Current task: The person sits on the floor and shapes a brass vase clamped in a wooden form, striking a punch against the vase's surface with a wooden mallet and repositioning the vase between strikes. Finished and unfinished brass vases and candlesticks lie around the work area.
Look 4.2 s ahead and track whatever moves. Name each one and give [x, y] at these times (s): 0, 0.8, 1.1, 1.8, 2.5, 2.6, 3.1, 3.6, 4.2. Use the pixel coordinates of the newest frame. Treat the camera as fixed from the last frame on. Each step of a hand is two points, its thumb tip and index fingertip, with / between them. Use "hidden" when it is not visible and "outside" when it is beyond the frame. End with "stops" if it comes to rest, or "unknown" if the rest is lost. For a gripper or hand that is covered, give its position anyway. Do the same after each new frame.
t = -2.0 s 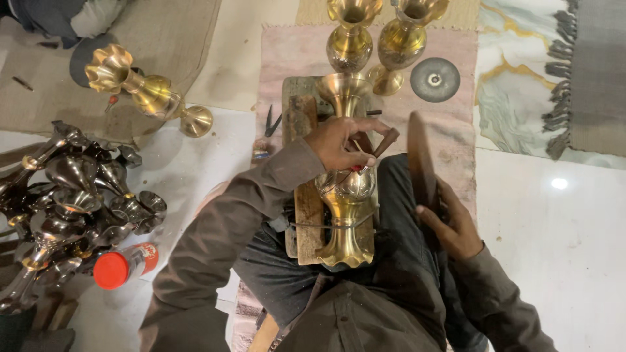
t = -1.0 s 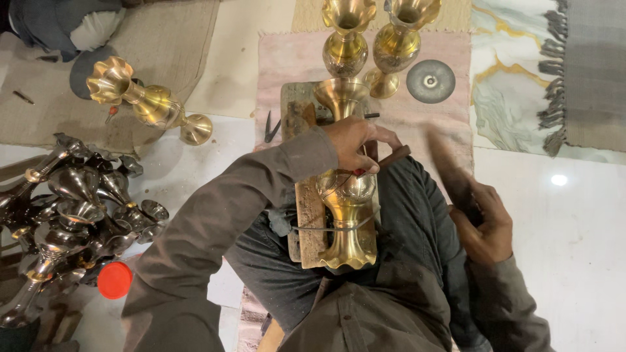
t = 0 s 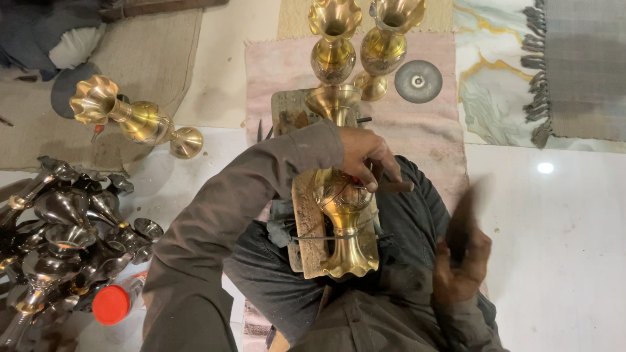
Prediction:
long wooden mallet stick: [462, 227] [410, 221] [440, 215] [462, 165] [437, 104] [415, 124] [412, 107] [413, 131] [372, 99]
metal engraving punch: [386, 187] [384, 180] [384, 181] [379, 164] [359, 145] [356, 144] [334, 153] [332, 163] [325, 158]
left hand: [372, 191]/[401, 183] [369, 185]/[397, 175] [369, 186]/[397, 176] [368, 173]/[387, 154] [355, 161]/[358, 137] [356, 160]/[354, 134] [340, 167]/[328, 150] [336, 170]/[322, 151] [333, 170]/[316, 146]
right hand: [443, 242]/[470, 216] [419, 252]/[422, 215] [433, 242]/[446, 209] [452, 204]/[461, 179] [448, 143]/[432, 104] [446, 139]/[421, 108] [441, 109]/[399, 91] [431, 134]/[392, 116] [418, 115]/[378, 90]

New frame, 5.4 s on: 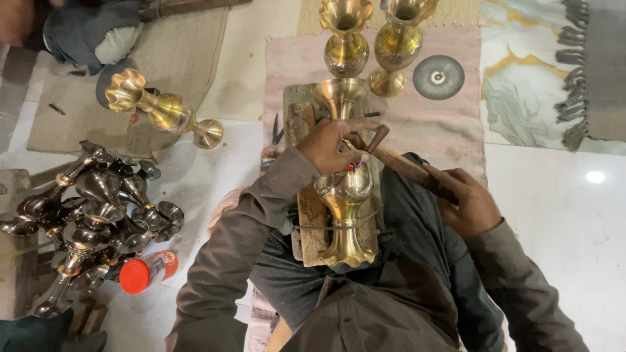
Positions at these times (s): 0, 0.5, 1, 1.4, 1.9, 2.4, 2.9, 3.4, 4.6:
long wooden mallet stick: [419, 175] [462, 165] [442, 169] [417, 195] [460, 172] [470, 180] [453, 201] [470, 220] [473, 167]
metal engraving punch: [372, 145] [381, 148] [385, 153] [380, 153] [384, 153] [390, 167] [392, 173] [392, 184] [384, 157]
left hand: [364, 160]/[378, 123] [368, 162]/[387, 132] [374, 165]/[396, 140] [369, 170]/[392, 138] [374, 167]/[398, 137] [372, 174]/[404, 156] [379, 174]/[412, 161] [373, 187]/[405, 179] [370, 167]/[389, 146]
right hand: [442, 202]/[428, 166] [458, 178]/[468, 142] [459, 200]/[458, 167] [420, 226]/[425, 190] [450, 208]/[469, 170] [452, 219]/[475, 184] [454, 228]/[470, 199] [450, 244]/[470, 217] [468, 200]/[489, 165]

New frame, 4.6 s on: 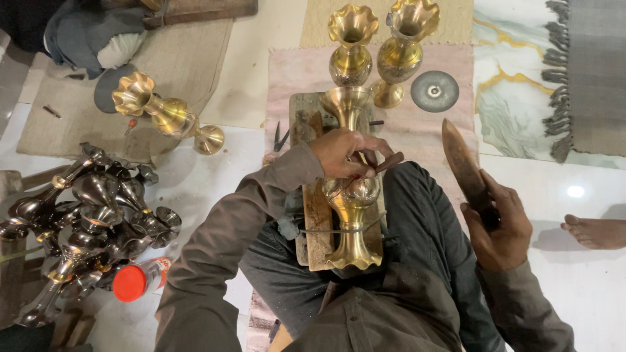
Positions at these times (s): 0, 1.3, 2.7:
long wooden mallet stick: [469, 176] [446, 152] [469, 142]
metal engraving punch: [384, 165] [378, 155] [375, 155]
left hand: [371, 175]/[389, 155] [370, 170]/[380, 147] [367, 171]/[377, 145]
right hand: [466, 208]/[485, 174] [470, 172]/[471, 138] [472, 180]/[476, 141]

